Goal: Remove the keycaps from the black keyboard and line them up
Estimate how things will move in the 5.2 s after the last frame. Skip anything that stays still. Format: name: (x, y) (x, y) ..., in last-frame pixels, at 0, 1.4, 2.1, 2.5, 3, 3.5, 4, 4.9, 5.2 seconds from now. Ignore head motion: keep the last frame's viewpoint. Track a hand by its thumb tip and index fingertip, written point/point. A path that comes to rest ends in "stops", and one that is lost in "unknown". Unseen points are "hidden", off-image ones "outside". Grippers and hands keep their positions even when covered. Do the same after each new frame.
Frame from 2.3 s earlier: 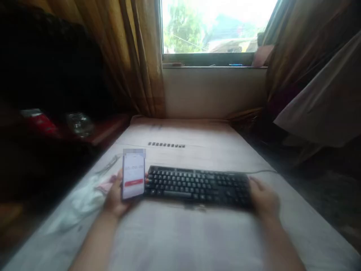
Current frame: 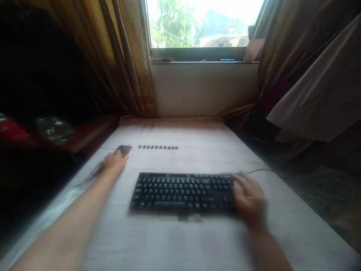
black keyboard: (186, 193) (186, 193) (186, 193) (184, 192) (190, 193) (188, 215) (183, 221) stops
wire keycap puller: (182, 218) (189, 223) (207, 219) (226, 175) (219, 159) (222, 173) (228, 181) (222, 183) (219, 186)
left hand: (128, 155)/(121, 154) (135, 193)/(136, 186) (133, 192)/(135, 184) (141, 176)/(142, 170) (159, 177)/(158, 173) (150, 192)/(151, 190) (133, 157)/(143, 159) stops
right hand: (237, 182)/(232, 176) (206, 224)/(201, 230) (209, 231)/(206, 235) (211, 177)/(213, 178) (211, 164)/(212, 166) (213, 178)/(216, 182) (214, 180)/(216, 180) (211, 187)/(210, 187) (208, 188)/(207, 189)

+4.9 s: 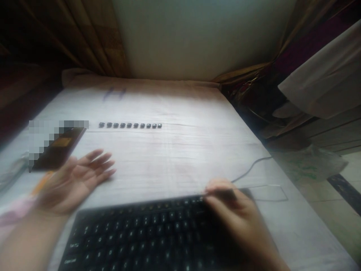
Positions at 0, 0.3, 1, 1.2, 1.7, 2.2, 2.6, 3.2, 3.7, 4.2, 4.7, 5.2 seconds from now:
wire keycap puller: (227, 194) (222, 198) (206, 205) (204, 205) (206, 202) (207, 209) (205, 210) (208, 207) (216, 203) (210, 200) (185, 205) (181, 176)
black keycap: hidden hidden hidden hidden hidden hidden hidden hidden (187, 204) (176, 203) (154, 203) (142, 181)
left hand: (79, 151)/(98, 152) (81, 153)/(99, 151) (90, 158)/(103, 155) (90, 160)/(106, 157) (115, 178)/(124, 179) (113, 174)/(124, 176) (111, 174)/(123, 174) (111, 173)/(123, 174) (111, 173)/(123, 174) (126, 186)/(134, 180) (158, 209)/(160, 205) (140, 188)/(143, 183)
right hand: (209, 196)/(207, 195) (206, 200)/(202, 200) (194, 204)/(190, 202) (193, 204)/(189, 203) (194, 202)/(189, 201) (193, 205)/(189, 203) (191, 206)/(187, 208) (193, 204)/(187, 205) (195, 205)/(193, 204) (186, 204)/(184, 202) (161, 206)/(158, 205) (183, 184)/(181, 183)

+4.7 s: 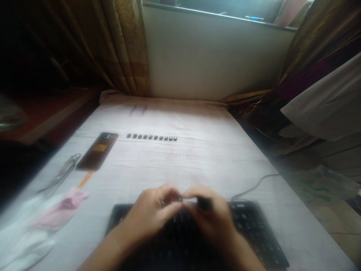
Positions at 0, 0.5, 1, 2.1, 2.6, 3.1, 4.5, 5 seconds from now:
wire keycap puller: (204, 203) (194, 184) (185, 189) stops
black keycap: (180, 199) (167, 183) (167, 184) (183, 141) (179, 139) stops
left hand: (182, 205)/(182, 204) (168, 187)/(167, 185) (166, 188)/(166, 184) (133, 162)/(136, 165) (135, 163)/(137, 166) stops
right hand: (188, 200)/(186, 199) (198, 190)/(195, 189) (192, 190)/(190, 188) (185, 142)/(183, 142) (182, 140)/(180, 140) (181, 139)/(180, 140) (189, 161)/(187, 162) (194, 193)/(195, 193)

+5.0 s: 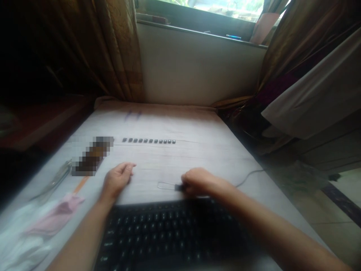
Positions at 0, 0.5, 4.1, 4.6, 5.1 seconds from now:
wire keycap puller: (179, 187) (180, 183) (221, 198) (218, 207) (216, 204)
right hand: (189, 191)/(190, 191) (193, 192)/(190, 192) (210, 197)/(206, 198) (210, 205)/(204, 206) (206, 202)/(202, 205)

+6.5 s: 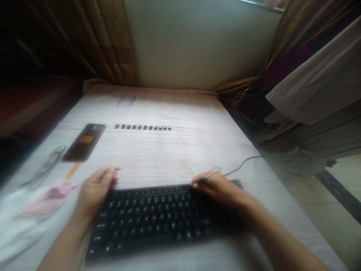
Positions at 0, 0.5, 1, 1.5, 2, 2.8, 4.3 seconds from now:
wire keycap puller: (204, 180) (204, 177) (210, 169) (201, 171) (194, 172) (183, 172) (182, 174)
black keycap: hidden (193, 186) (196, 183) (184, 182) (180, 181) (162, 173) (175, 129)
left hand: (113, 171)/(117, 170) (114, 170)/(117, 170) (114, 171)/(118, 170) (174, 193)/(172, 175) (181, 186)/(183, 184) (166, 176)/(164, 170) (103, 155)/(112, 158)
right hand: (194, 185)/(190, 190) (195, 181)/(194, 190) (198, 174)/(195, 181) (191, 172)/(186, 179) (185, 175)/(179, 181) (193, 168)/(191, 171) (176, 129)/(175, 128)

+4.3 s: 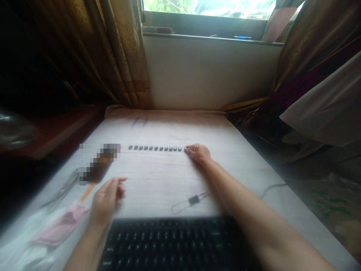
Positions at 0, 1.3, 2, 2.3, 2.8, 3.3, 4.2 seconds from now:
black keyboard: (180, 247) (180, 247) (180, 247) (180, 247) (180, 247) (185, 263) (184, 254)
wire keycap puller: (194, 200) (194, 198) (197, 188) (235, 186) (224, 201) (213, 206) (217, 199)
left hand: (117, 178)/(124, 180) (119, 177)/(125, 179) (121, 177)/(126, 179) (122, 177)/(127, 179) stops
right hand: (186, 150)/(186, 148) (203, 195)/(199, 191) (207, 196)/(206, 197) (228, 199)/(225, 198) (222, 213)/(222, 214) (216, 218)/(216, 222) (219, 216)/(224, 225)

